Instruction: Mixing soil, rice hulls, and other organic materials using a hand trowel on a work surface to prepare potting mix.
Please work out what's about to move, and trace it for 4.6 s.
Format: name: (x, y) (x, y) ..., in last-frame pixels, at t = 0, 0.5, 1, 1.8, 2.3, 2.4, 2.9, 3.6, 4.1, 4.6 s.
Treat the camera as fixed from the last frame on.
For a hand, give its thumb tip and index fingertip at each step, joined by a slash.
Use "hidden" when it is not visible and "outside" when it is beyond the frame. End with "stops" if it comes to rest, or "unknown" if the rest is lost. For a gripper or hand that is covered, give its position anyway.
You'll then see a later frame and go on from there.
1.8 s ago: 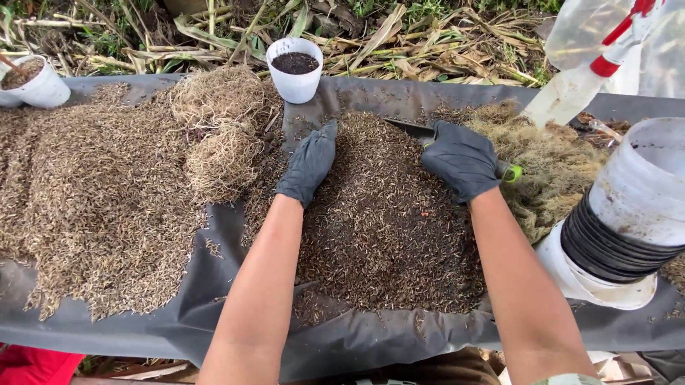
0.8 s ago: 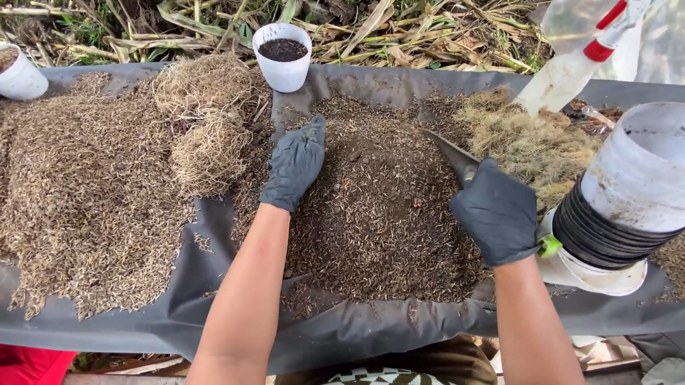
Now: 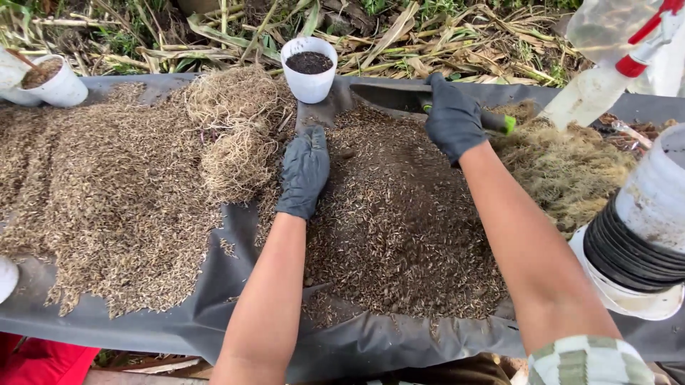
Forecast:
hand trowel with green-tipped handle: (411, 99) (395, 114) (449, 104) (447, 133) (455, 160) (464, 189) (446, 205) (466, 284) (447, 239) (508, 288)
pile of dark soil and rice hull mix: (398, 219) (402, 219) (404, 217) (405, 224) (397, 225) (393, 226) (397, 223) (406, 209) (404, 208) (409, 206)
left hand: (324, 125)/(315, 126) (326, 135)/(315, 124) (335, 127)/(320, 119) (333, 156)/(343, 130) (325, 148)/(330, 121) (328, 151)/(330, 125) (341, 157)/(346, 132) (346, 149)/(352, 134) (346, 137)/(358, 133) (343, 136)/(355, 135)
right hand: (428, 110)/(427, 87) (405, 123)/(393, 108) (463, 111)/(464, 98) (443, 164)/(455, 146) (509, 191)/(473, 143) (521, 210)/(486, 171) (492, 228)/(462, 184) (513, 303)/(490, 269) (498, 246)/(468, 217) (577, 311)/(534, 269)

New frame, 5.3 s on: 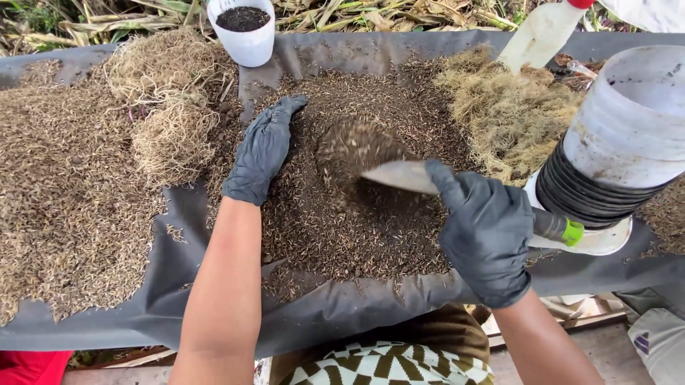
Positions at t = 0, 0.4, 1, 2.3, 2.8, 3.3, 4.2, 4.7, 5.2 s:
hand trowel with green-tipped handle: (420, 178) (454, 229) (418, 237) (459, 171) (506, 190) (465, 180) (448, 119) (442, 139) (431, 75)
left hand: (287, 101)/(305, 98) (257, 132)/(277, 139) (311, 200)/(260, 167) (312, 146)/(274, 119) (288, 109)/(263, 87) (281, 115)/(265, 110) (287, 111)/(272, 105) (298, 117)/(284, 108) (277, 121)/(266, 96)
right hand: (449, 178)/(459, 172) (487, 238)/(475, 212) (454, 235)/(437, 219) (465, 201)/(490, 176) (498, 237)/(537, 205) (473, 227)/(478, 202) (450, 150)/(466, 122) (428, 159)/(436, 135) (440, 118)/(449, 76)

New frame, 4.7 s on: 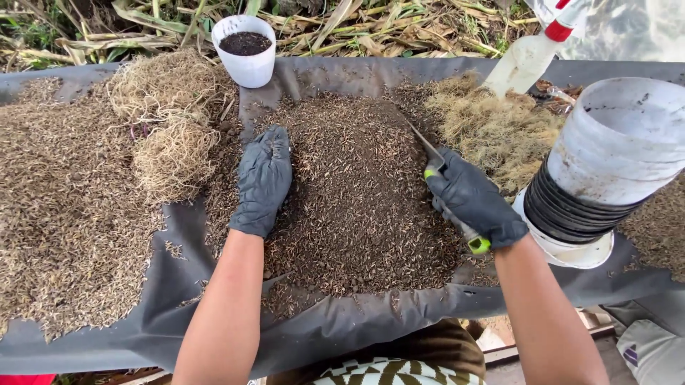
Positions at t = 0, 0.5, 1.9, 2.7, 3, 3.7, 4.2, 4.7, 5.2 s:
hand trowel with green-tipped handle: (435, 158) (424, 100) (411, 142) (434, 305) (402, 276) (425, 165) (431, 185) (453, 207) (451, 202)
pile of dark soil and rice hull mix: (359, 195) (354, 195) (353, 201) (354, 196) (354, 188) (356, 200) (357, 207) (353, 205) (368, 209)
left hand: (297, 136)/(282, 127) (277, 139)/(267, 115) (287, 141)/(280, 113) (268, 151)/(267, 123) (263, 138)/(266, 122) (277, 150)/(270, 125) (293, 139)/(294, 109) (260, 187)/(240, 164) (323, 133)/(320, 118)
right hand: (421, 177)/(429, 155) (433, 139)/(441, 100) (439, 173)/(432, 132) (488, 318)/(457, 293) (425, 286)/(422, 264) (456, 187)/(444, 152) (451, 210)/(449, 170) (460, 221)/(476, 200) (453, 221)/(474, 197)

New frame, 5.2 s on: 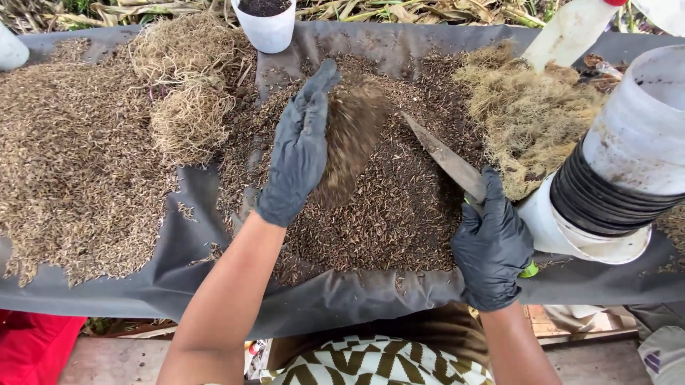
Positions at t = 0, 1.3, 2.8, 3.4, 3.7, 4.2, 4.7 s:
pile of dark soil and rice hull mix: (377, 180) (355, 172) (355, 173) (361, 174) (358, 176) (354, 179) (363, 180)
left hand: (331, 94)/(332, 80) (274, 122)/(255, 96) (235, 107)/(244, 100) (276, 99)/(282, 90) (288, 69)/(307, 68) (266, 109)/(276, 85) (315, 102)/(328, 75)

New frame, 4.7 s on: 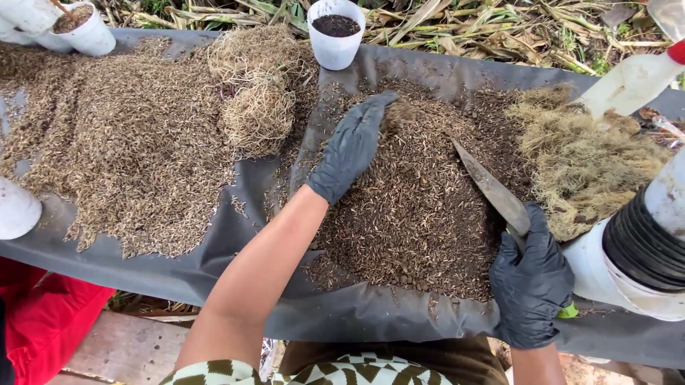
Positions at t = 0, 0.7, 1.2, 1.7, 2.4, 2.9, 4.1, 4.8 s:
hand trowel with green-tipped handle: (510, 209) (519, 211) (495, 207) (471, 171) (467, 171) (478, 181) (505, 198) (500, 182)
pile of dark soil and rice hull mix: (412, 198) (411, 197) (399, 184) (402, 183) (407, 190) (410, 186) (409, 190) (408, 183)
left hand: (377, 118)/(393, 95) (387, 208)/(357, 145) (403, 273)/(430, 227) (376, 221)/(423, 212) (414, 224)/(400, 151) (410, 204)/(411, 194) (378, 205)/(356, 152) (433, 197)/(385, 114)
right hand: (512, 229)/(535, 208) (519, 231)/(546, 211) (486, 241)/(528, 218) (480, 194)/(478, 204) (478, 198)/(496, 163) (480, 211)/(507, 181) (497, 238)/(521, 214) (488, 214)/(500, 215)

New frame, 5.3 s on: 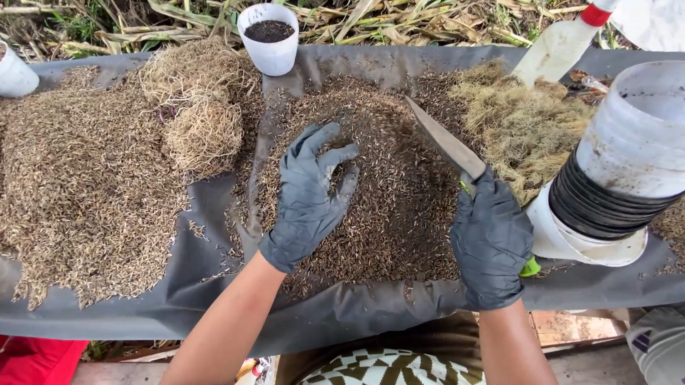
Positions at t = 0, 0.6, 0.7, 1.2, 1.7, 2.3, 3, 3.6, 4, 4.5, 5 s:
hand trowel with green-tipped handle: (464, 159) (432, 132) (439, 141) (427, 150) (428, 152) (431, 146) (448, 141) (454, 175) (445, 194) (410, 135) (426, 186)
pile of dark soil and rice hull mix: (375, 184) (365, 192) (365, 189) (349, 189) (349, 189) (349, 189) (367, 188) (365, 194) (364, 193) (355, 192) (357, 196)
left hand: (364, 173)/(349, 130) (344, 155)/(337, 120) (309, 174)/(304, 153) (185, 207)/(128, 175) (175, 191)/(133, 191) (262, 106)/(261, 113) (352, 112)/(359, 68) (342, 132)/(335, 95) (330, 168)/(331, 136) (319, 115)/(323, 95) (310, 120)/(314, 96)
right hand: (462, 187)/(484, 180) (423, 174)/(453, 156) (419, 193)/(457, 161) (416, 189)/(450, 165) (417, 186)/(449, 166) (424, 186)/(450, 166) (430, 185)/(465, 158) (483, 181)/(508, 198) (471, 228)/(468, 212) (430, 165)/(431, 157) (455, 215)/(456, 215)

